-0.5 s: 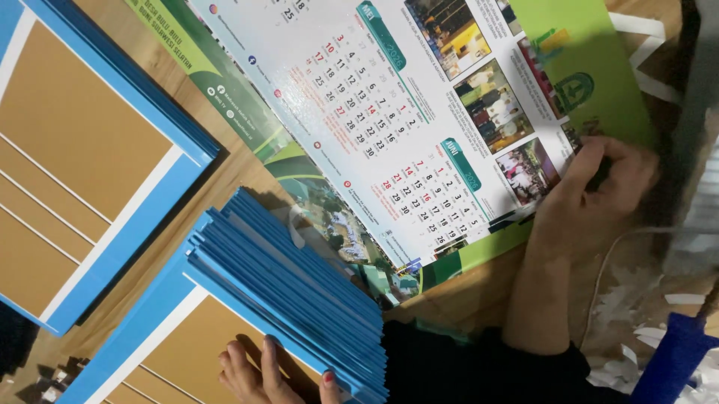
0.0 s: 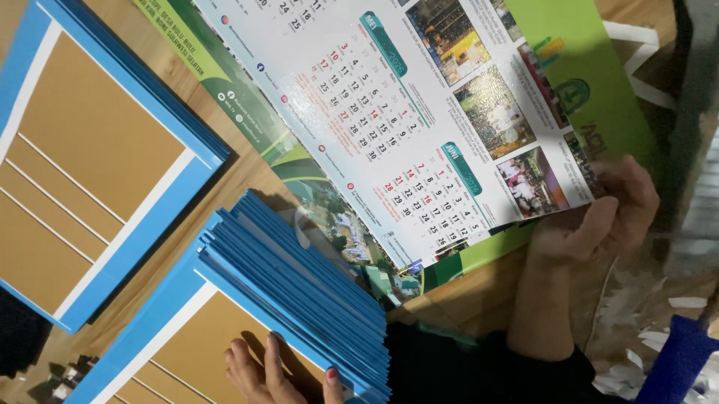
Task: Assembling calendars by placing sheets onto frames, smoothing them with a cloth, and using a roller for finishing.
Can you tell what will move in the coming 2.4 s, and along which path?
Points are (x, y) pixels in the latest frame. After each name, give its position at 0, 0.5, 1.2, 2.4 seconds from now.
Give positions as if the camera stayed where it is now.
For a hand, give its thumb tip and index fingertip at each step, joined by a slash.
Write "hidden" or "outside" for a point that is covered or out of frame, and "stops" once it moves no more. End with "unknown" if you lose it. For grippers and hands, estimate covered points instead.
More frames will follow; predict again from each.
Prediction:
white printed calendar sheets: (393, 101) (386, 102) (394, 97) (415, 92)
left hand: (330, 365)/(268, 338) (406, 328)/(406, 293) (580, 224)/(547, 167) (509, 222)/(513, 202)
right hand: (605, 201)/(624, 164) (558, 201)/(552, 186) (537, 189)/(531, 190) (610, 194)/(592, 177)

